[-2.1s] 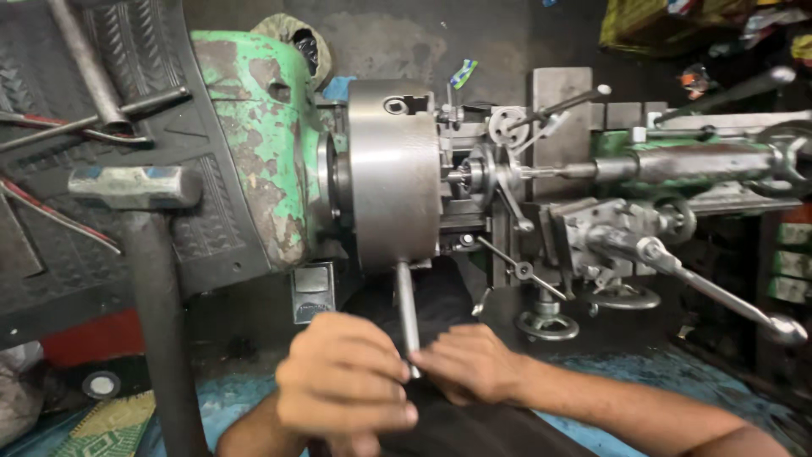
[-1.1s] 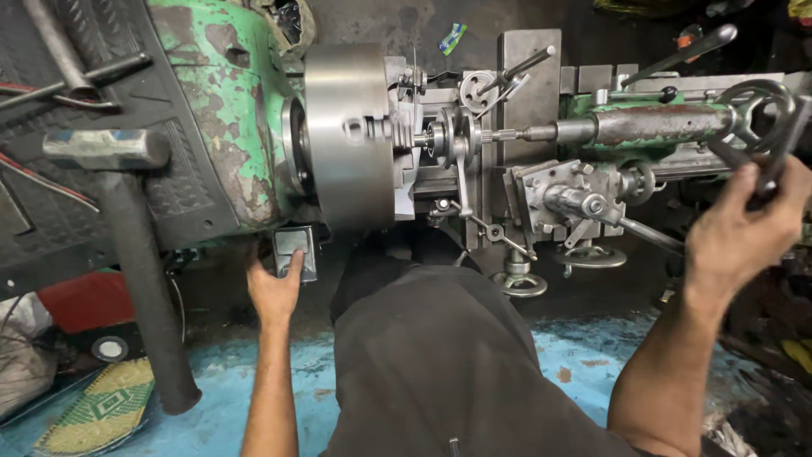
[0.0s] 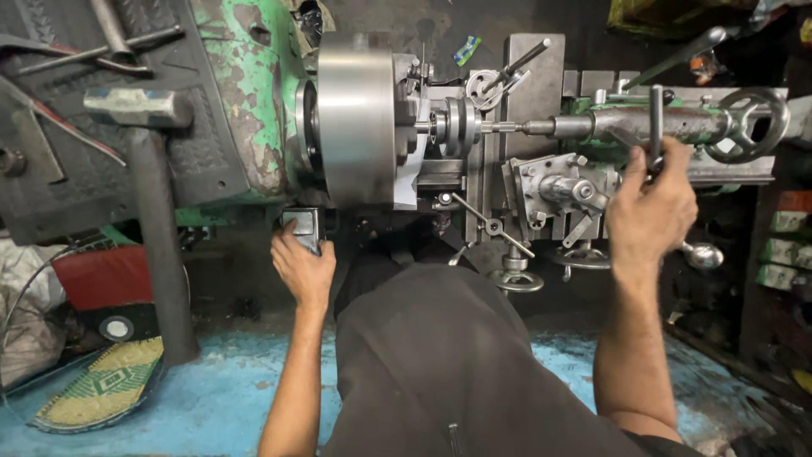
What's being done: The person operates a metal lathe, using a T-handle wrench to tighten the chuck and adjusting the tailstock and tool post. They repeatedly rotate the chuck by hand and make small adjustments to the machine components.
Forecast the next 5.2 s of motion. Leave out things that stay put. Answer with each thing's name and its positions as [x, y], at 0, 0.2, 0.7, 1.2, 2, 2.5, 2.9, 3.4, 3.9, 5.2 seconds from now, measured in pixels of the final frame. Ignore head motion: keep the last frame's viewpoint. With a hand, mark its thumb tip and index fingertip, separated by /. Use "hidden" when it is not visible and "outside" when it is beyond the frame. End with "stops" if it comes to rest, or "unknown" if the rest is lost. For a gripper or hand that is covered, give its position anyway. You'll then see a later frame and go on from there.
T-handle chuck wrench: [648, 150] [639, 146] [615, 142] [609, 161] [626, 190] [630, 196] [630, 197] [630, 203] [628, 202] [621, 195]
round steel lathe chuck: [358, 127] [358, 127] [358, 127] [358, 127] [358, 121] [355, 124] [348, 123] [345, 137] [346, 131] [347, 125]
left hand: [321, 241]/[291, 222] [321, 236]/[289, 221] [318, 219]/[283, 208] [342, 197]/[338, 179] [347, 82]/[334, 36] [333, 79]/[311, 31] [318, 137]/[297, 95] [356, 241]/[342, 227] [319, 225]/[302, 202] [321, 134]/[315, 124]
right hand: [638, 155]/[657, 146] [628, 148]/[651, 138] [606, 144]/[630, 142] [605, 156]/[624, 153] [623, 191]/[641, 189] [630, 208]/[641, 204] [630, 206]/[641, 203] [629, 213]/[638, 209] [628, 212]/[637, 207] [618, 202]/[632, 196]

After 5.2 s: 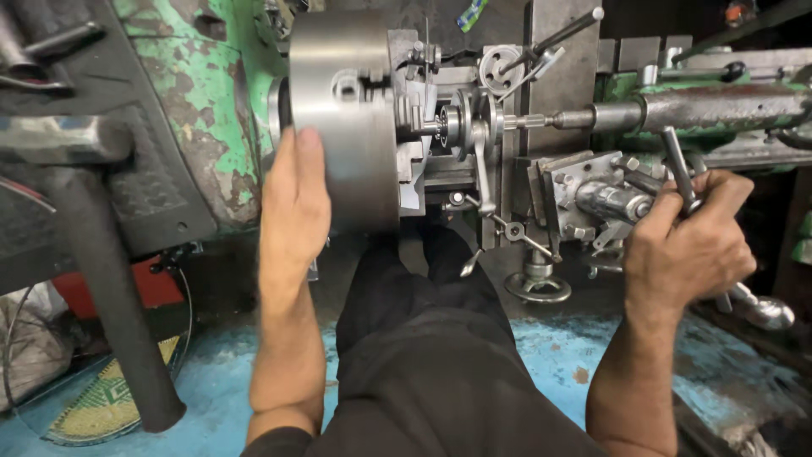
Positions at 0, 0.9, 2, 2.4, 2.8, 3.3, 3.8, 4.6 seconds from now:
T-handle chuck wrench: [681, 190] [687, 153] [692, 150] [688, 154] stops
left hand: [314, 139]/[306, 123] [336, 71]/[300, 33] [342, 207]/[313, 189] [354, 225]/[348, 196] [354, 236]/[354, 193] [323, 154]/[308, 150] [349, 91]/[286, 44] [332, 108]/[285, 77]
right hand: [677, 199]/[695, 193] [681, 157]/[690, 149] [671, 155]/[702, 152] [669, 153]/[699, 152] [669, 153]/[697, 151] stops

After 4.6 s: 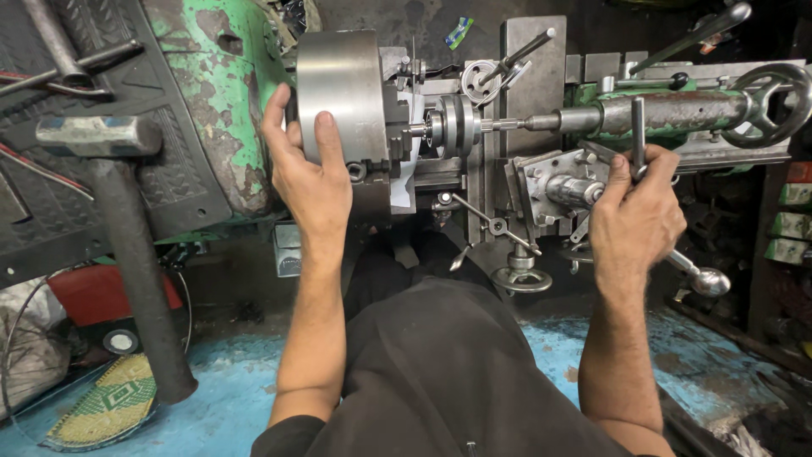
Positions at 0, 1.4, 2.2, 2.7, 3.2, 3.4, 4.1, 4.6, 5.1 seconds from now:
T-handle chuck wrench: [634, 160] [582, 194] [361, 233] [378, 282] [380, 326] [376, 330] [375, 321] [377, 283] [398, 298]
left hand: [326, 119]/[285, 93] [325, 156]/[300, 128] [327, 229]/[303, 196] [340, 343]/[360, 327] [354, 378]/[356, 378] [349, 374]/[352, 374] [347, 356]/[351, 358] [380, 313]/[381, 319] [352, 58]/[296, 19]
right hand: [618, 158]/[640, 155] [562, 199]/[583, 204] [361, 255]/[354, 227] [417, 320]/[396, 296] [409, 344]/[407, 340] [413, 352]/[418, 348] [413, 352]/[415, 343] [401, 320]/[391, 306] [413, 307]/[397, 299]

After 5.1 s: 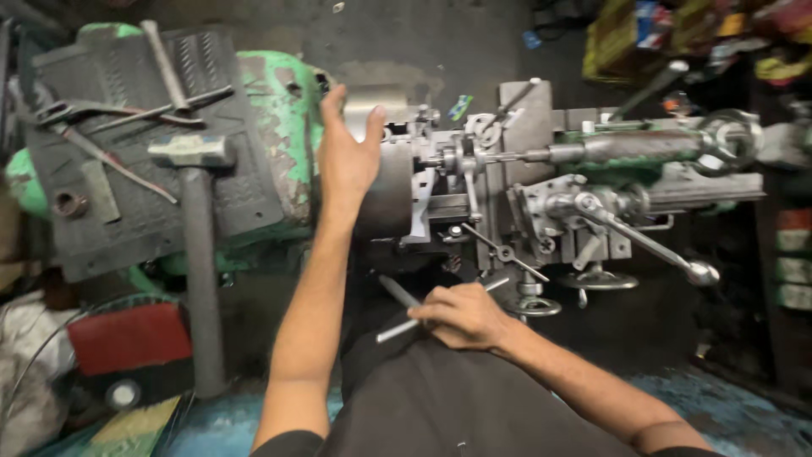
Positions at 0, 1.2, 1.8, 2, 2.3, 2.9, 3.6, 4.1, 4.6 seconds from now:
T-handle chuck wrench: [416, 311] [383, 131] [440, 182] [447, 176] [440, 170] [427, 195] [427, 111] [428, 98] [430, 153]
round steel lathe chuck: [379, 163] [381, 161] [371, 238] stops
left hand: [382, 111]/[341, 85] [391, 221]/[354, 191] [421, 122]/[418, 102] [422, 98]/[410, 104] [423, 113]/[407, 118] [424, 157]/[408, 160] [413, 45]/[402, 62] [418, 21]/[399, 50] [425, 106]/[406, 124]
right hand: [430, 321]/[415, 310] [381, 148]/[403, 140] [404, 165]/[447, 127] [397, 273]/[435, 224] [433, 226]/[470, 179] [437, 223]/[436, 217] [453, 193]/[468, 152] [427, 150]/[460, 135] [434, 187]/[433, 142]

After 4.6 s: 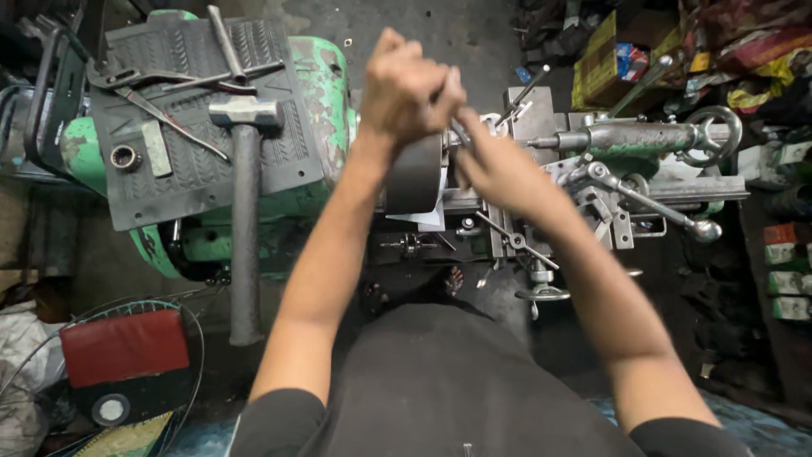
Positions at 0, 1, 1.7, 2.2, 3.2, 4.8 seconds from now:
T-handle chuck wrench: [454, 124] [458, 179] [417, 202] [441, 224] [430, 220] [420, 247]
round steel lathe chuck: [414, 165] [410, 142] [411, 141] [419, 145] [414, 138] [414, 138]
left hand: [454, 77]/[435, 97] [396, 193]/[383, 172] [395, 222]/[394, 209] [398, 230]/[396, 205] [371, 278]/[399, 269] [404, 284]/[411, 290]
right hand: [457, 158]/[455, 119] [481, 195]/[459, 181] [443, 230]/[425, 200] [465, 243]/[441, 233] [482, 212]/[467, 211] [429, 286]/[423, 294]

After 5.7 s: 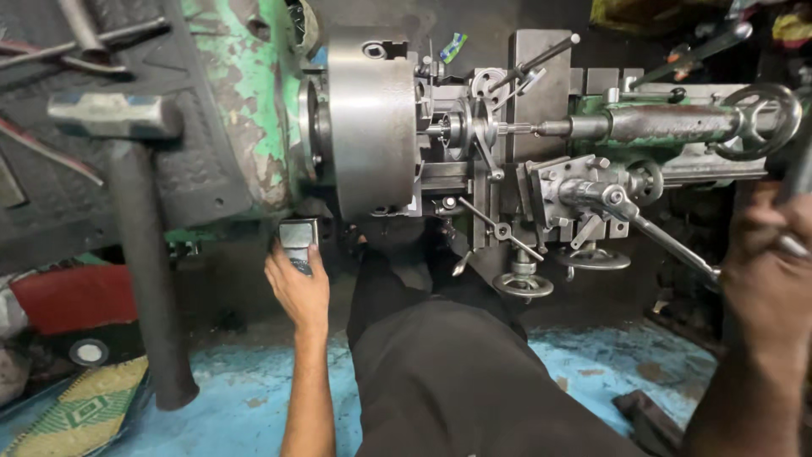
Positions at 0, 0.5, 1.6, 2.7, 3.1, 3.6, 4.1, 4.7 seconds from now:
T-handle chuck wrench: [794, 197] [666, 179] [657, 174] [496, 355] [517, 348] [366, 283] [341, 233] [337, 226]
left hand: [315, 248]/[276, 239] [287, 249]/[266, 238] [314, 260]/[261, 236] [466, 362]/[451, 361] [498, 356]/[500, 339] [383, 269]/[379, 261] [337, 223]/[327, 215] [385, 211]/[377, 202]
right hand: [736, 225]/[740, 244] [662, 172]/[664, 195] [642, 172]/[652, 193] [497, 364]/[490, 324] [529, 339]/[526, 320] outside [796, 99]/[789, 98] [768, 83]/[791, 77]

